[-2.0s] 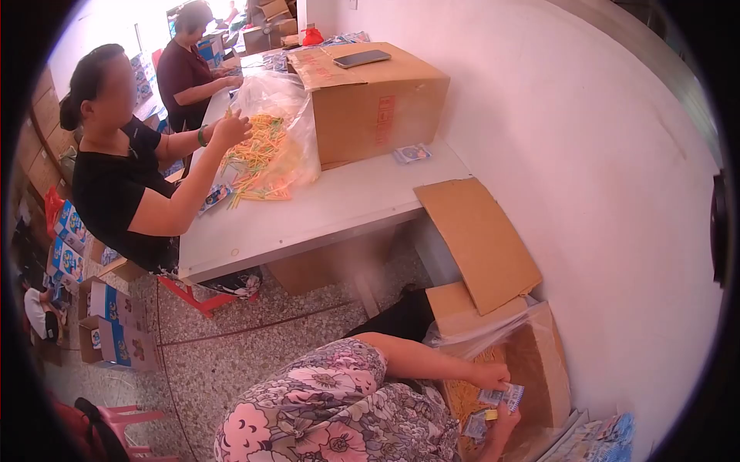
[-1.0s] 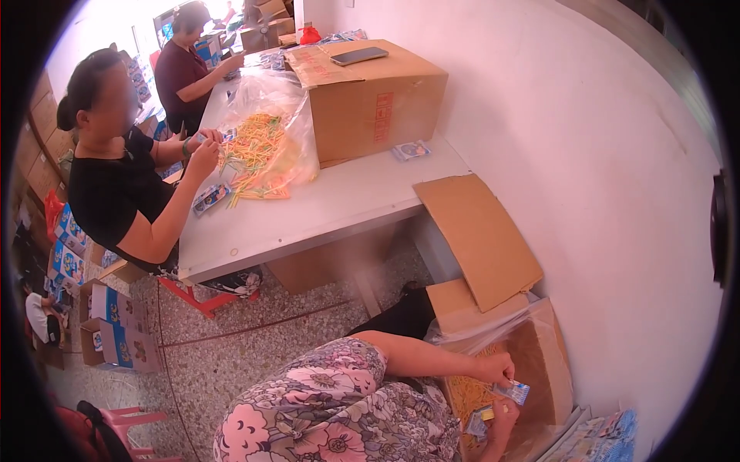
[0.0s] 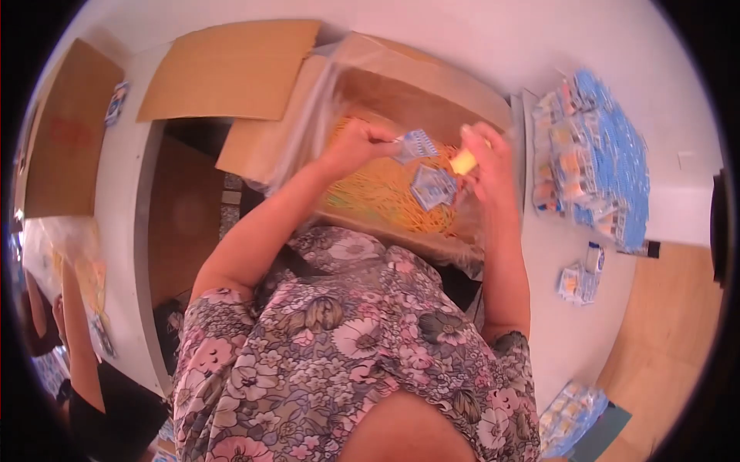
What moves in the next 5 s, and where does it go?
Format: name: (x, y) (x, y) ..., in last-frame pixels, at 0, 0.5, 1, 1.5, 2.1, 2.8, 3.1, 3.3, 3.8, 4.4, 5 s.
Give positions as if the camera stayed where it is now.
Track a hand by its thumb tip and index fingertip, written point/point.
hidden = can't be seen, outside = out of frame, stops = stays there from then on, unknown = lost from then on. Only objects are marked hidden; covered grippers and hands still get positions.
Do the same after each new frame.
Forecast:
blue and white candy packet: (414, 146) (412, 157) (457, 186) (564, 275) (566, 260) (573, 268) stops
blue and white candy packet: hidden hidden hidden (429, 184) (427, 177) (428, 165) (445, 141) (422, 113) (419, 132) (399, 103) (427, 171)
blue and white candy packet: hidden hidden hidden hidden hidden hidden hidden hidden hidden (420, 117) (429, 190)
bundle of yellow candy sticks: (466, 159) (421, 131) hidden hidden hidden hidden hidden hidden hidden hidden hidden
bundle of yellow and green candy sticks: hidden hidden hidden hidden hidden hidden hidden hidden hidden (416, 168) (475, 175)
left hand: (399, 152)/(403, 149) (401, 158)/(406, 157) (386, 162)/(393, 158) (407, 178)/(402, 170) (416, 177)/(415, 154) (415, 170)/(418, 158) (436, 147)/(442, 145) (409, 116)/(409, 118) (409, 130)/(410, 127) (392, 104)/(400, 103) (418, 158)/(423, 158)
right hand: (464, 132)/(466, 146) (426, 126)/(433, 135) (453, 194)/(463, 179) (579, 274)/(587, 274) (563, 264)/(574, 258) (536, 235)/(544, 226) (458, 148)/(461, 145) (422, 154)/(422, 154) (371, 204)/(370, 202) (408, 167)/(401, 169) (466, 155)/(459, 162)

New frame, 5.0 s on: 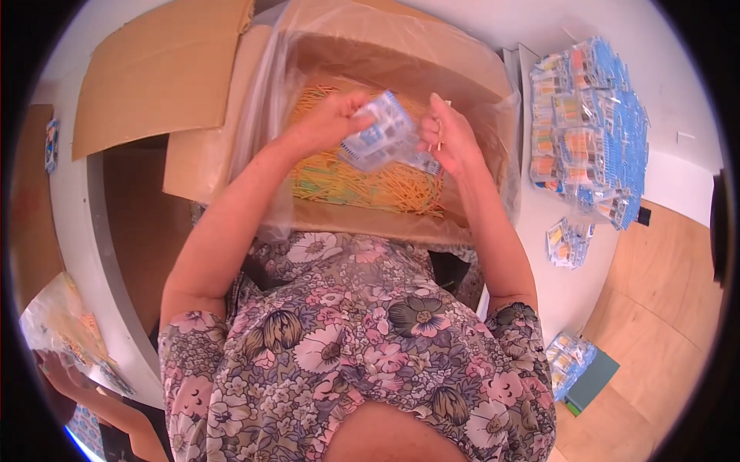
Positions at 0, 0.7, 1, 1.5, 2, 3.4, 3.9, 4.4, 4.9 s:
blue and white candy packet: (379, 127) (402, 148) (395, 151) (385, 124) (378, 116) (387, 139) (548, 226) stops
blue and white candy packet: (384, 148) (362, 145) (353, 144) (336, 143) (336, 143) (336, 143) (319, 114) (340, 95) (315, 71)
bundle of yellow and green candy sticks: (441, 125) (416, 108) (396, 114) (434, 148) (441, 152) hidden hidden hidden hidden
left hand: (368, 111)/(375, 111) (388, 148)/(392, 144) (385, 144)/(387, 140) (378, 122)/(377, 123) (366, 124)/(367, 124) (365, 123)/(367, 126) (312, 121)/(307, 101) (337, 89)/(335, 94) (308, 63)/(311, 75)
right hand: (428, 102)/(420, 110) (395, 97)/(385, 114) (393, 99)/(398, 99) (412, 142)/(421, 147) (425, 127)/(432, 141) (407, 158)/(419, 134) (562, 225)/(578, 225) (424, 167)/(421, 156) (306, 164)/(306, 163)

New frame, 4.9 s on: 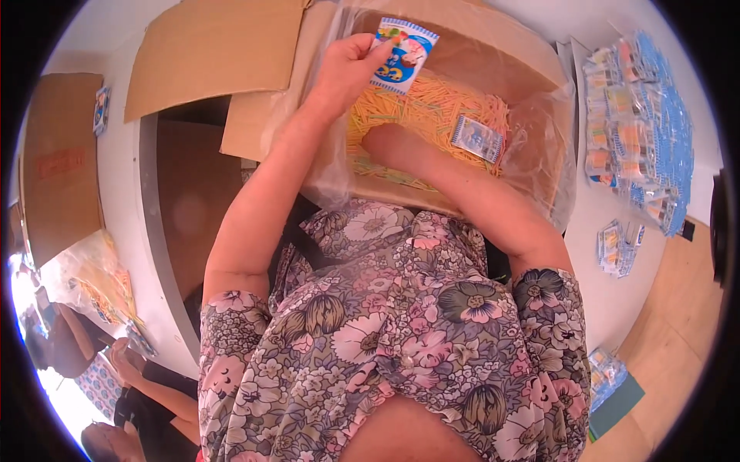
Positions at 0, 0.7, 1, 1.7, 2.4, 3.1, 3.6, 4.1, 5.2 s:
blue and white candy packet: (401, 55) (391, 49) (385, 53) (387, 58) (395, 49) (400, 73) (425, 145) (426, 144) (433, 125)
bundle of green and yellow candy sticks: hidden (412, 120) (416, 86) (430, 91) (433, 90) (435, 88) (445, 93) (447, 95) (486, 90)
left hand: (394, 47)/(395, 61) (384, 39)/(394, 44) (376, 43)/(386, 44) (379, 46)/(389, 50) (386, 39)/(397, 40) (397, 68)/(399, 75) (424, 137)/(429, 133) (425, 131)/(433, 128) (436, 123)/(438, 122)
right hand: (377, 153)/(377, 152) (403, 118)/(397, 121) (411, 72)/(401, 75) (414, 82)/(415, 91) (381, 147)/(389, 137) (428, 64)/(424, 76) (452, 63)/(431, 76) (444, 71)/(432, 72) (457, 86)/(467, 95)

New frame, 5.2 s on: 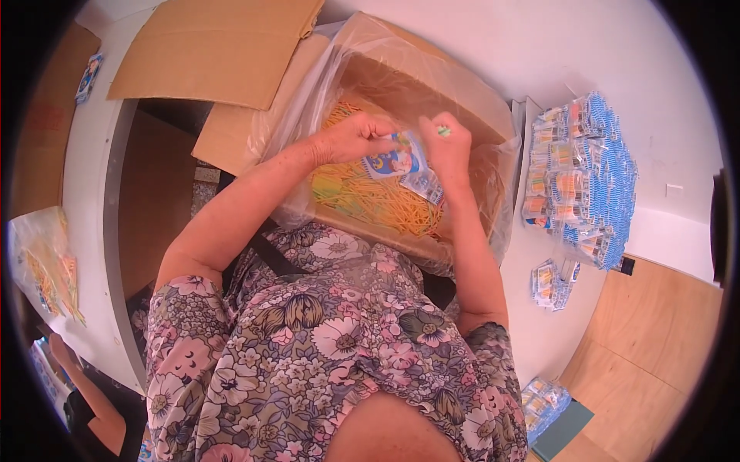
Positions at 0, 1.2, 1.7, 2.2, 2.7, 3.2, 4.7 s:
blue and white candy packet: (392, 156) (389, 147) (388, 149) (395, 144) (477, 210) (540, 267) (543, 267)
blue and white candy packet: (423, 184) (423, 184) (423, 184) (423, 184) (423, 184) (423, 184) (414, 168)
bundle of green and yellow candy sticks: (442, 131) (437, 173) (448, 155) (402, 138) hidden hidden hidden
left hand: (394, 155)/(395, 155) (389, 143)/(391, 144) (382, 147)/(385, 144) (386, 141)/(390, 141) (363, 143)/(371, 131) (373, 174)/(377, 166) (403, 154)/(403, 147)
right hand: (417, 125)/(424, 133) (418, 159)/(427, 173) (436, 132)/(441, 150) (418, 120)/(421, 125) (488, 205)/(497, 191) (554, 266)/(563, 266) (520, 274)/(527, 269)

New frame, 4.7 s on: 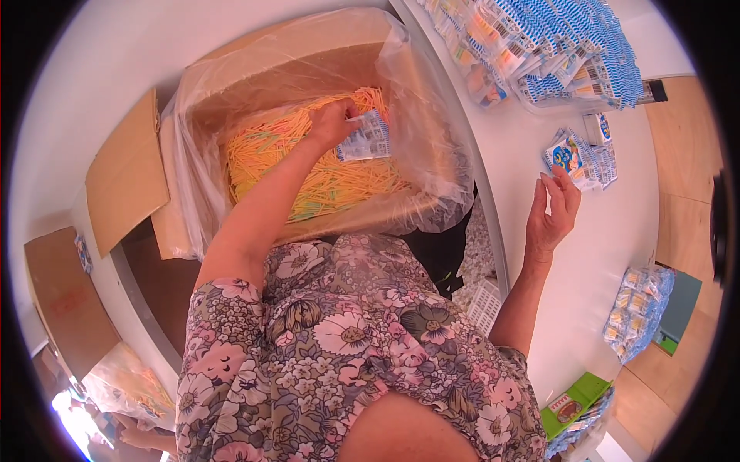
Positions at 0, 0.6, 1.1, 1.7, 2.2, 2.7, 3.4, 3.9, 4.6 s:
blue and white candy packet: (364, 134) (289, 120) (257, 97) (234, 102) (224, 107) (266, 124) (316, 160) (305, 129) (302, 141)
bundle of yellow candy sticks: hidden hidden hidden hidden (311, 138) (318, 89) (309, 117) (378, 167) (333, 106)
left hand: (355, 124)/(350, 118) (290, 123)/(296, 117) (267, 100)/(272, 97) (248, 104)/(251, 99) (237, 110)/(243, 107) (274, 125)/(280, 121) (319, 153)/(323, 142) (311, 136)/(320, 122) (302, 146)/(306, 138)
right hand: (543, 183)/(546, 174) (309, 120)/(312, 109) (311, 205)/(312, 205) (304, 203)/(305, 196) (298, 145)/(300, 153) (292, 97)/(290, 109) (290, 126)/(304, 117) (363, 155)/(365, 150) (311, 86)/(324, 95)

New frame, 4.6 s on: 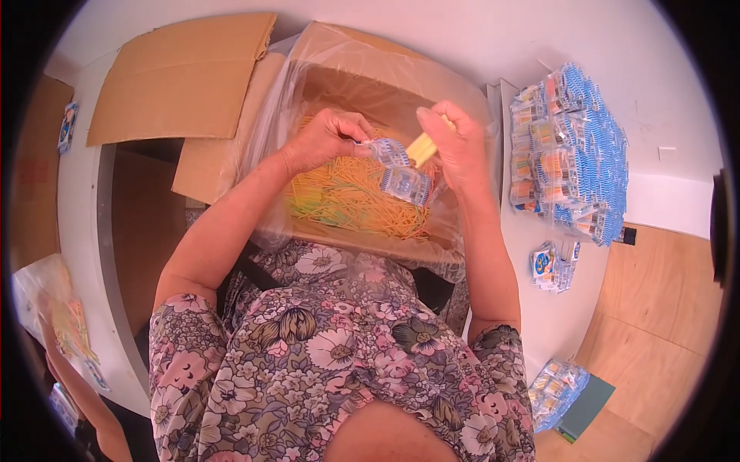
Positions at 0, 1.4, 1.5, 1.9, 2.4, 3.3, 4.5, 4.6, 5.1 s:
blue and white candy packet: (385, 152) (384, 136) (385, 136) (379, 146) (371, 131) (532, 250) hidden hidden hidden
bundle of yellow candy sticks: (428, 142) (419, 117) (412, 122) (388, 132) hidden hidden hidden hidden hidden
small stack of candy packets: (553, 269) (553, 269) (553, 269) (553, 269) (553, 269) (548, 261) (543, 279) (549, 288) (545, 278)
left hand: (367, 152)/(374, 148) (368, 150)/(370, 144) (368, 150)/(372, 144) (369, 155)/(375, 151) (355, 140)/(361, 138) (514, 247)/(537, 232) (518, 275)/(549, 249) (519, 279)/(556, 255) (512, 277)/(539, 249)
right hand: (422, 115)/(427, 129) (420, 94)/(428, 105) (413, 101)/(422, 109) (391, 121)/(402, 126) (381, 143)/(405, 111) (549, 259)/(558, 256) (530, 285)/(544, 275) (523, 285)/(543, 275) (520, 276)/(535, 262)

